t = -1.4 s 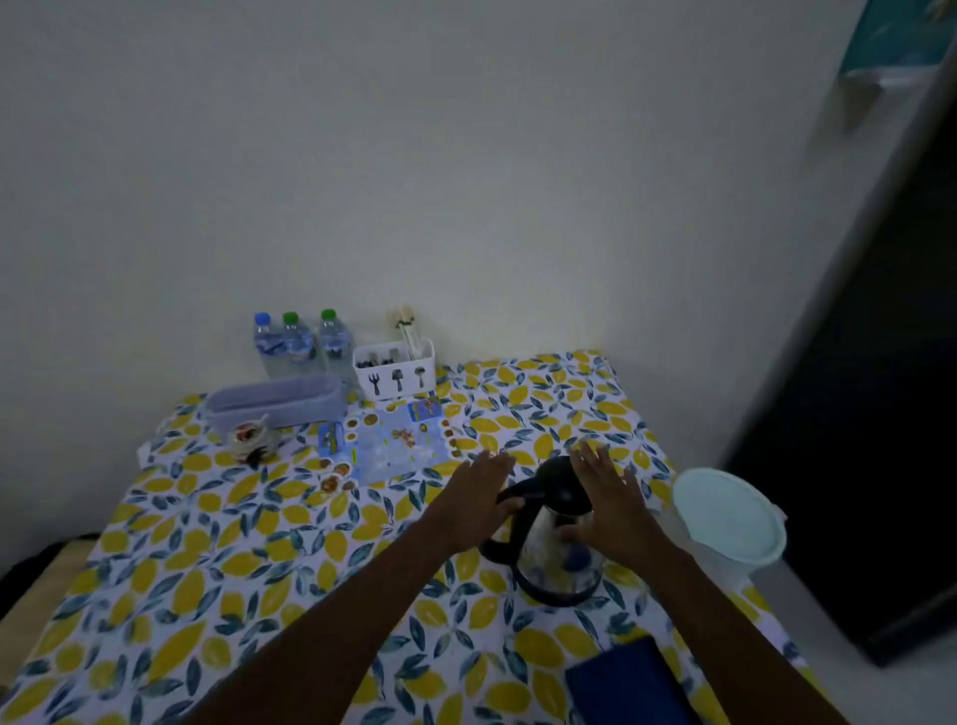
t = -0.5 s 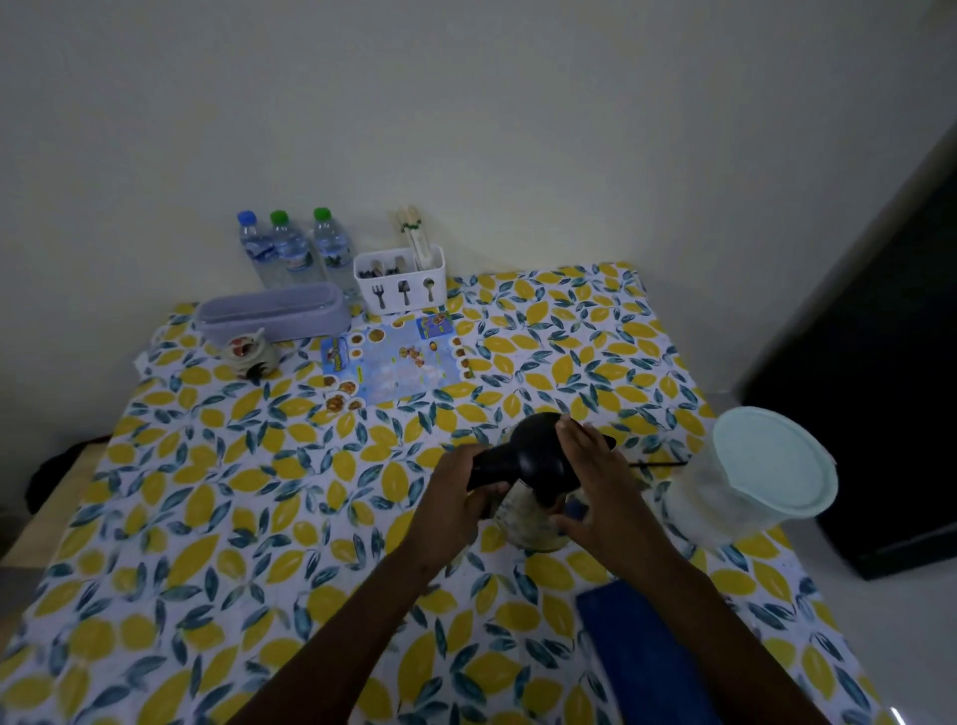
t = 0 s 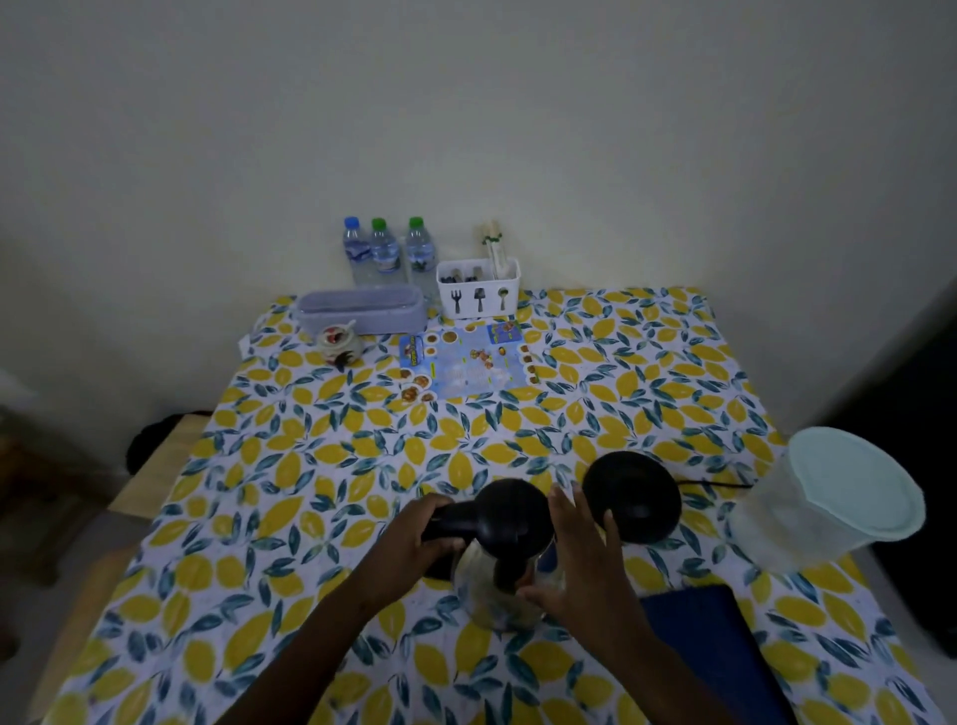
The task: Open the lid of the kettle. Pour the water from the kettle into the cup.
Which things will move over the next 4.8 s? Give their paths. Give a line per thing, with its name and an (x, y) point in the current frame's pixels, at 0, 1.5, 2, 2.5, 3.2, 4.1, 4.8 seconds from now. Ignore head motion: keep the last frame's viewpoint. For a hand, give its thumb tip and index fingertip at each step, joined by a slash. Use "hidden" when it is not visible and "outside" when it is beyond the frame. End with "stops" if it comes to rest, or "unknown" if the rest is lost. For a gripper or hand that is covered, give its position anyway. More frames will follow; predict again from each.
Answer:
clear plastic pitcher with mint lid: (822, 504) (822, 504) (822, 504) (822, 504) (822, 487) (800, 495) (623, 501)
left hand: (462, 536)/(459, 512) (399, 518)/(398, 490) (449, 540)/(444, 493) (714, 575)/(715, 526) (889, 551)/(875, 468) (900, 546)/(868, 468) (714, 550)/(653, 453)
right hand: (511, 592)/(555, 490) (504, 615)/(538, 529) (526, 608)/(558, 536) (760, 628)/(799, 583) (916, 474)/(895, 479) (873, 466)/(883, 486) (677, 433)/(706, 449)

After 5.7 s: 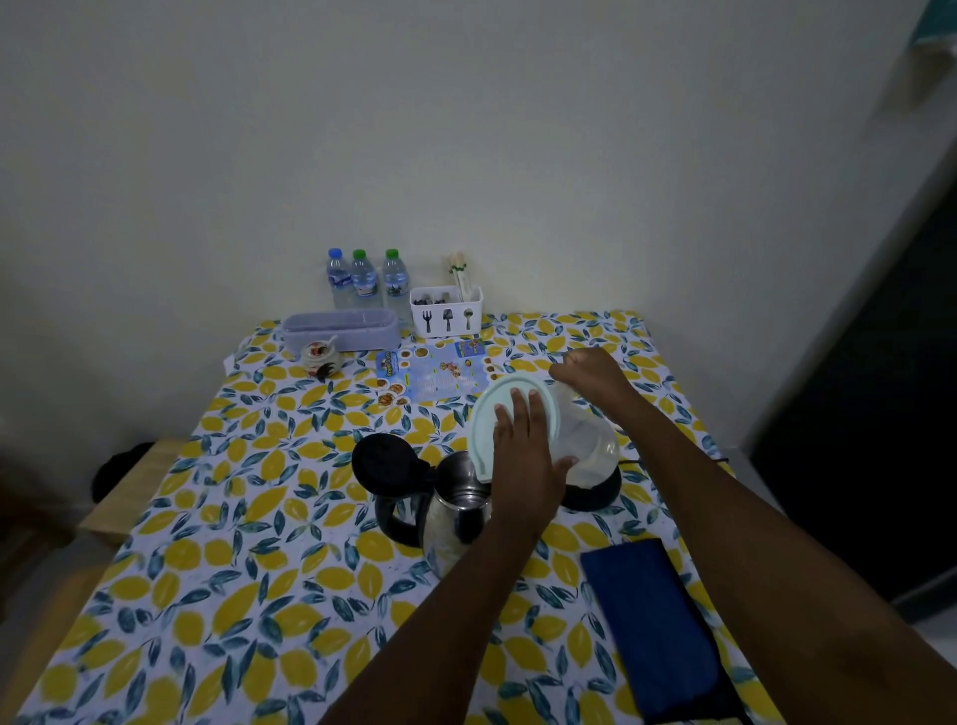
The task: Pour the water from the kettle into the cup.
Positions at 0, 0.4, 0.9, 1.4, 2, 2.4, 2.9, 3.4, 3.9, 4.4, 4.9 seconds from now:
clear plastic pitcher with mint lid: (541, 433) (543, 426) (538, 428) (540, 428) (541, 427) (541, 427) (559, 439) (654, 456) (692, 443) (709, 444) (707, 456)
left hand: (576, 455)/(530, 391) (575, 446)/(524, 388) (570, 448)/(515, 393) (568, 448)/(515, 392) (568, 449)/(515, 393) (566, 450)/(514, 392) (591, 465)/(564, 393) (684, 484)/(685, 415) (718, 483)/(727, 424) (732, 488)/(737, 431) (679, 504)/(679, 463)
right hand: (552, 375)/(581, 374) (547, 367)/(574, 366) (537, 370)/(565, 365) (537, 368)/(566, 366) (538, 369)/(567, 366) (538, 368)/(568, 367) (592, 384)/(615, 392) (714, 420)/(711, 425) (750, 429)/(754, 438) (770, 432)/(758, 447) (703, 526)/(743, 479)

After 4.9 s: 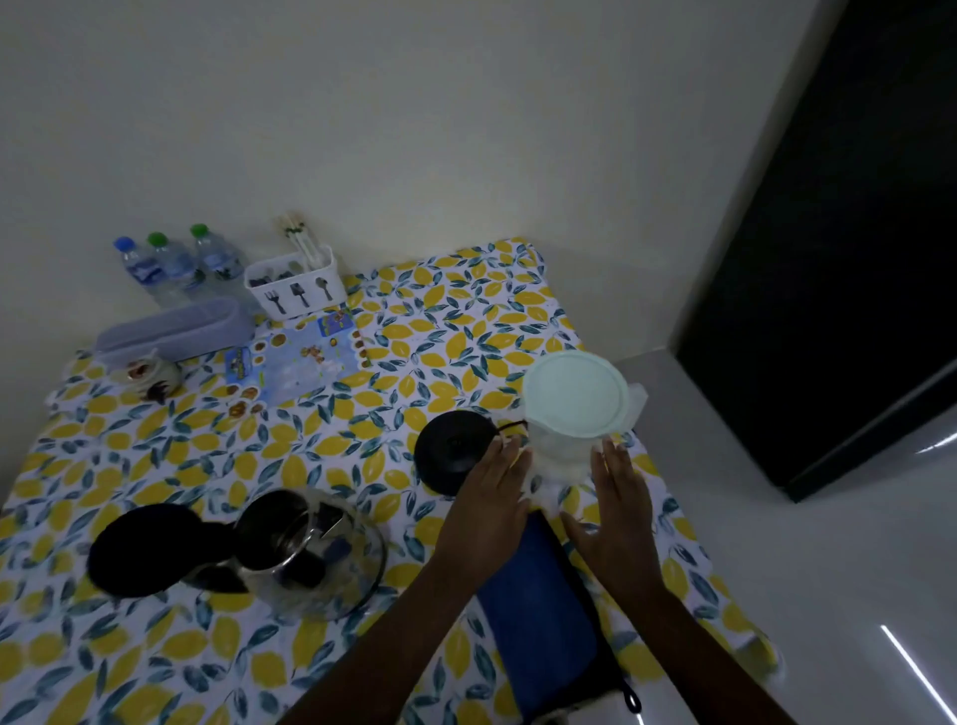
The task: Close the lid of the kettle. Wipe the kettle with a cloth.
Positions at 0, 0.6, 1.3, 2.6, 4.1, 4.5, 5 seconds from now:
steel electric kettle with black lid and handle: (307, 553) (307, 553) (310, 557) (305, 553) (293, 567) stops
blue cloth: (543, 616) (543, 616) (543, 616) (535, 603) (280, 534) (276, 534) (324, 518)
left hand: (528, 496)/(525, 448) (249, 568)/(252, 525) (253, 552)/(235, 488) (444, 583)/(452, 544) (235, 560)/(217, 546) (198, 566)/(204, 531) (256, 566)/(243, 511)
right hand: (562, 508)/(599, 448) (312, 603)/(331, 509) (305, 581)/(338, 491) (482, 616)/(506, 570) (257, 533)/(230, 518) (261, 544)/(236, 542) (284, 477)/(269, 473)

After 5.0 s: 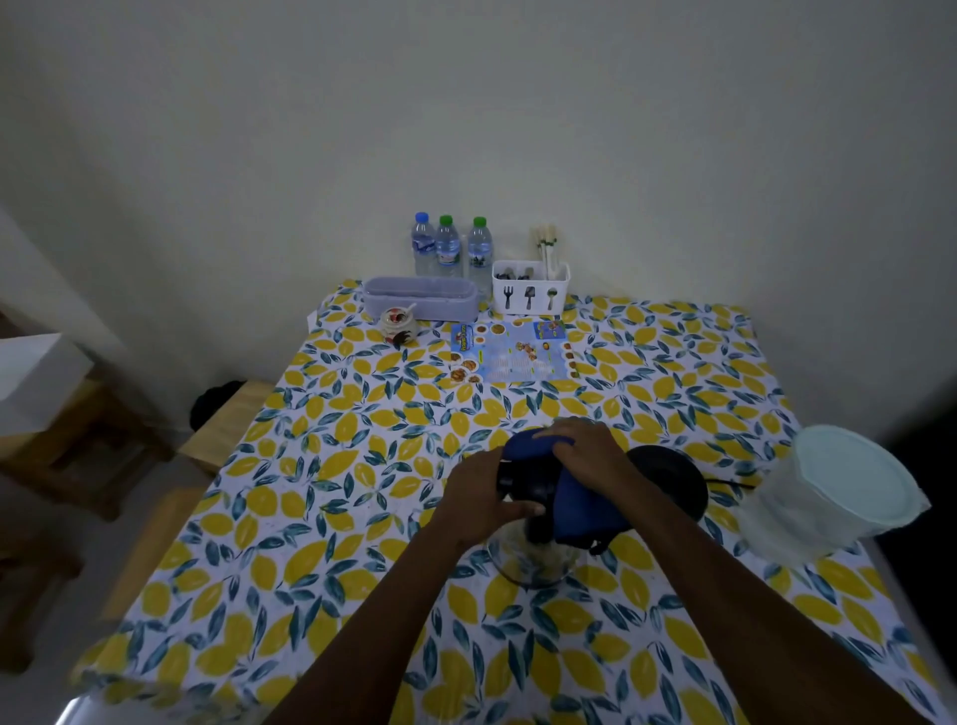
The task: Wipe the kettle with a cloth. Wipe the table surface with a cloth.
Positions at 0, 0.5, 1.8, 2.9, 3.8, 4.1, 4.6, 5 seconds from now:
steel electric kettle with black lid and handle: (531, 522) (540, 514) (539, 508) (547, 443) stops
blue cloth: (576, 493) (592, 486) (536, 569) (609, 550) (533, 610) (590, 559) (607, 614) (613, 611)
left hand: (549, 507)/(529, 459) (554, 494)/(530, 455) (535, 499)/(517, 455) (526, 428)/(512, 420) (457, 547)/(446, 529) (472, 624)/(453, 563) (476, 629)/(453, 563) (508, 642)/(490, 570)
right hand: (560, 444)/(540, 436) (567, 426)/(552, 449) (502, 549)/(573, 554) (569, 561)/(597, 518) (506, 639)/(494, 608) (553, 560)/(554, 529) (579, 633)/(567, 592) (579, 609)/(579, 577)

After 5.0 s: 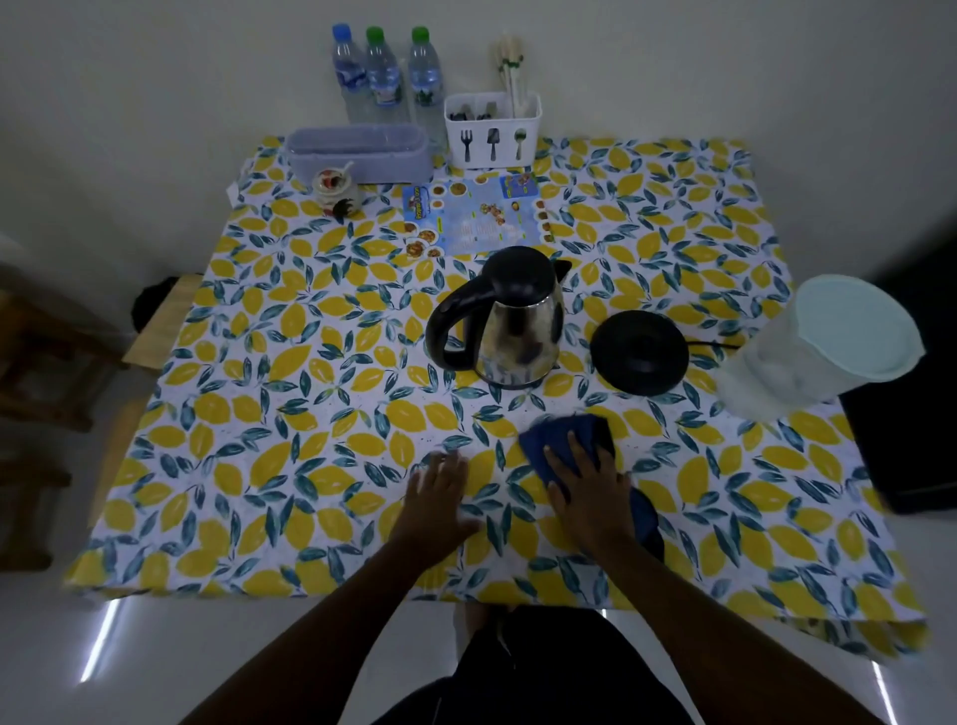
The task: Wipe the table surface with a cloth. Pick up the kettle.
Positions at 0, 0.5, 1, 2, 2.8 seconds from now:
steel electric kettle with black lid and handle: (514, 318) (514, 318) (514, 318) (513, 322) (654, 312)
blue cloth: (588, 478) (689, 511) (693, 513) (664, 500) (664, 500)
left hand: (485, 519)/(462, 455) (552, 532)/(543, 469) (556, 513)/(550, 453) (490, 299)/(475, 293) (643, 276)/(631, 264)
right hand: (553, 483)/(554, 452) (659, 509)/(679, 481) (639, 507)/(654, 472) (515, 329)/(521, 257) (665, 315)/(709, 239)

